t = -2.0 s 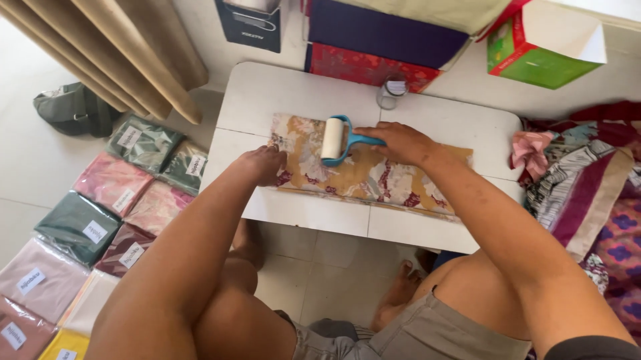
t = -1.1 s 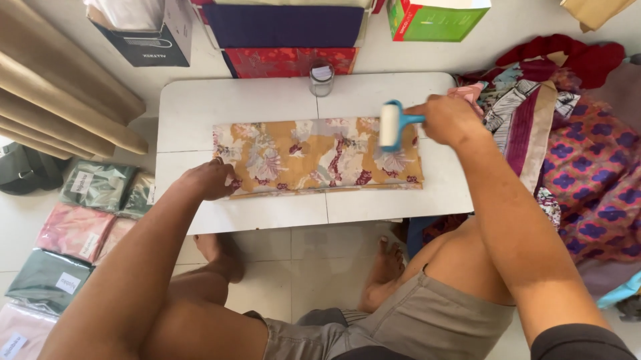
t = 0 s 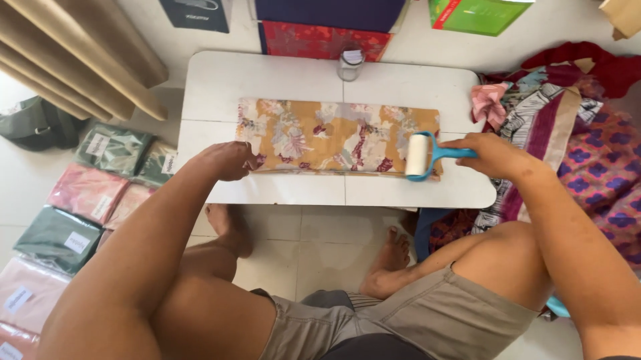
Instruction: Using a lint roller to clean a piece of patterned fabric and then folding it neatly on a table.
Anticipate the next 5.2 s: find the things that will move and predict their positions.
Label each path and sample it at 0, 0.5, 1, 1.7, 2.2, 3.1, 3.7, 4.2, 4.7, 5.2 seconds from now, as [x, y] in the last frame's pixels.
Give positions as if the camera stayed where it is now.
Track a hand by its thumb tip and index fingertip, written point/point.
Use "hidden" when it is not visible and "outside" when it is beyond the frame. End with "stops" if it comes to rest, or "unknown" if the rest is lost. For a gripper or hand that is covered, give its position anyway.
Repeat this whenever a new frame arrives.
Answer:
blue-handled lint roller: [428, 155] [294, 162] [293, 126] outside [539, 10] [526, 8] [517, 7] stops
mustard floral fabric: [339, 137] [343, 137] [342, 143] [342, 143] [342, 143] [342, 144] [405, 144] [364, 151] [354, 151] [359, 141]
left hand: [242, 172]/[254, 171] [221, 161]/[233, 156] [236, 149]/[246, 135] [346, 152]/[335, 125] [348, 159]/[331, 130] [363, 133]/[361, 110] [437, 129]/[412, 110] [318, 108]/[342, 127] [318, 144]/[301, 128] [362, 162]/[354, 130]
right hand: [464, 164]/[441, 147] [318, 166]/[298, 154] [324, 143]/[312, 118] [547, 12]/outside [513, 5]/[531, 30] [438, 132]/[438, 139] [501, 97]/[495, 94] [341, 135]/[343, 124] [369, 132]/[373, 121] [367, 158]/[378, 128]

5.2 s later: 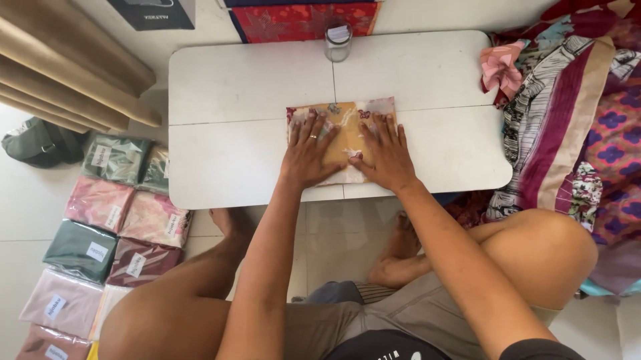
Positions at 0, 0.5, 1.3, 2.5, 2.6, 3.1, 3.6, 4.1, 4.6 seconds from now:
blue-handled lint roller: outside outside [385, 109] [383, 131] [383, 155] [356, 173] [343, 173] [352, 173] [375, 163]
mustard floral fabric: [343, 140] [344, 157] [337, 150] stops
left hand: [345, 165]/[335, 129] [330, 194]/[331, 139] [320, 188]/[315, 142] [313, 195]/[304, 141] [312, 195]/[302, 141] [308, 194]/[301, 142] [306, 196]/[300, 142] stops
right hand: [351, 160]/[361, 125] [361, 121]/[367, 67] [407, 137]/[405, 111] [401, 143]/[401, 124] [399, 158]/[404, 144] [381, 173]/[364, 161] [369, 176]/[352, 165] [380, 175]/[363, 163] [404, 165]/[387, 153]

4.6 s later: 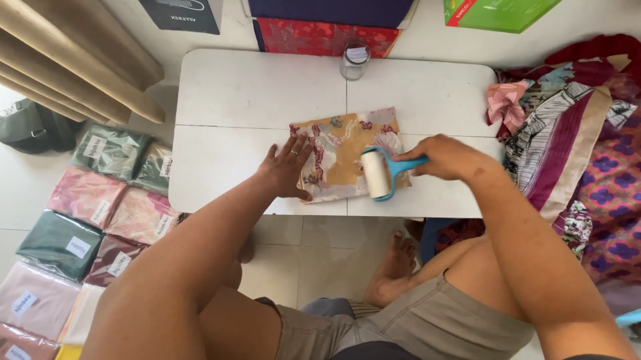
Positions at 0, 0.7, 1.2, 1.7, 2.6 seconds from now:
blue-handled lint roller: [386, 171] [350, 177] [369, 174] [323, 176] [296, 127]
left hand: [309, 199]/[310, 145] [308, 198]/[310, 143] [303, 188]/[307, 146] [288, 158]/[294, 131] [263, 154]/[264, 152]
right hand: [415, 176]/[398, 162] [377, 184]/[362, 170] [396, 178]/[382, 166] [344, 182]/[336, 164] [307, 145]/[307, 126]

